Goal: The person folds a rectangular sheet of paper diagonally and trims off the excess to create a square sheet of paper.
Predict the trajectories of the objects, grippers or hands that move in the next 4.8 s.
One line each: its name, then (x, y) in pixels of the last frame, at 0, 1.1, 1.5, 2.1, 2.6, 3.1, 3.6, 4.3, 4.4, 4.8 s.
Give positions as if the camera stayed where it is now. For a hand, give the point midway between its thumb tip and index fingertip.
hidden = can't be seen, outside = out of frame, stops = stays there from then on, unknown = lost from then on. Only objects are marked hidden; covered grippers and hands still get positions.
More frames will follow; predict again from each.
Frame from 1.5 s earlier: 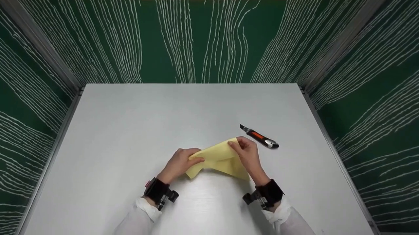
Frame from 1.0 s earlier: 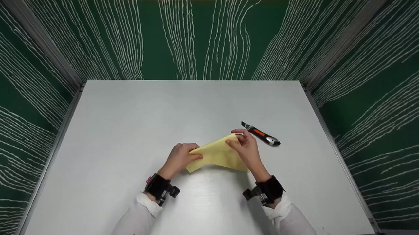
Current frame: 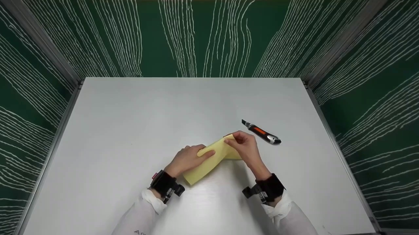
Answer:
left hand: (220, 152) (216, 158) (217, 159) (221, 154) (220, 153) (218, 154) (218, 156) (218, 156) (216, 152) (202, 142)
right hand: (235, 138) (234, 137) (233, 137) (233, 138) (233, 139) (232, 138) (231, 136) (238, 133) (241, 132) (247, 129)

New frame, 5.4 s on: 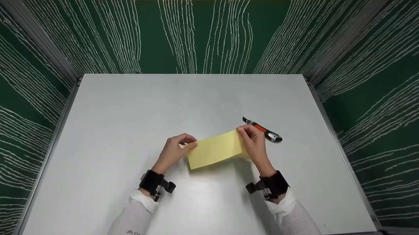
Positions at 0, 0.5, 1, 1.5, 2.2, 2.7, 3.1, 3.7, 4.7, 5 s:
yellow sheet of paper: (218, 149) (212, 155) (214, 152) (212, 156) (219, 146) (220, 141) (219, 142) (217, 142) stops
left hand: (206, 142) (228, 141) (226, 141) (229, 139) (216, 140) (203, 139) (200, 137) (193, 130) (191, 136) (192, 138)
right hand: (245, 128) (232, 135) (234, 134) (232, 137) (244, 129) (250, 125) (250, 126) (249, 127) (244, 131) (244, 131)

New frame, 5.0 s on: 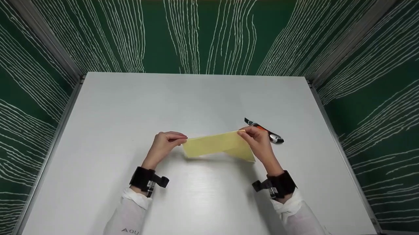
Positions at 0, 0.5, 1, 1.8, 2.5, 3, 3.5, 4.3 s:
left hand: (194, 138) (196, 137) (199, 139) (198, 139) (213, 144) (210, 145) (203, 142) (198, 143)

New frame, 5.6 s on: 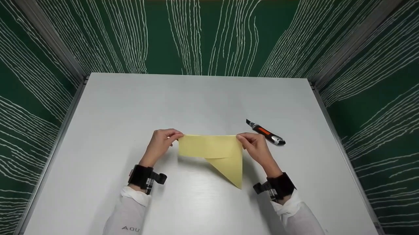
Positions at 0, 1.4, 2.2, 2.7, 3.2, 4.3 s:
yellow sheet of paper: (217, 150) (212, 148) (210, 147) (208, 146) (209, 147) (204, 143)
black and orange utility knife: (266, 133) (266, 133) (266, 133) (264, 132) (264, 133) (251, 144)
left hand: (192, 134) (217, 146) (222, 147) (220, 147) (221, 147) (221, 141)
right hand: (245, 137) (238, 142) (253, 136) (273, 130) (272, 131) (255, 144)

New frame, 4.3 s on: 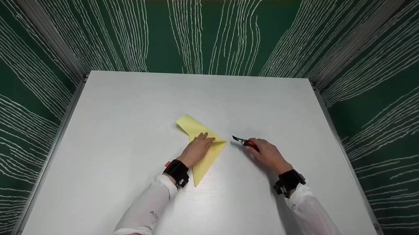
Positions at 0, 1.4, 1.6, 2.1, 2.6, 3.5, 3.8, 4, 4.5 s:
left hand: (221, 140) (223, 149) (223, 149) (223, 148) (222, 148) (221, 151) stops
right hand: (255, 144) (247, 145) (248, 144) (248, 143) (250, 142) (246, 142) (247, 143) (249, 142) (246, 145)

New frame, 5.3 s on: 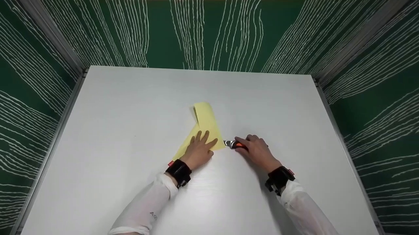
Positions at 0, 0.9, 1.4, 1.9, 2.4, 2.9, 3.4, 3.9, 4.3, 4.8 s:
yellow sheet of paper: (204, 133) (206, 132) (206, 132) (208, 134) (210, 136) (215, 140) (219, 146) stops
left hand: (222, 143) (224, 145) (224, 148) (227, 151) (219, 139) (222, 145) (224, 151) stops
right hand: (244, 143) (244, 139) (242, 136) (244, 136) (244, 137) (245, 135) stops

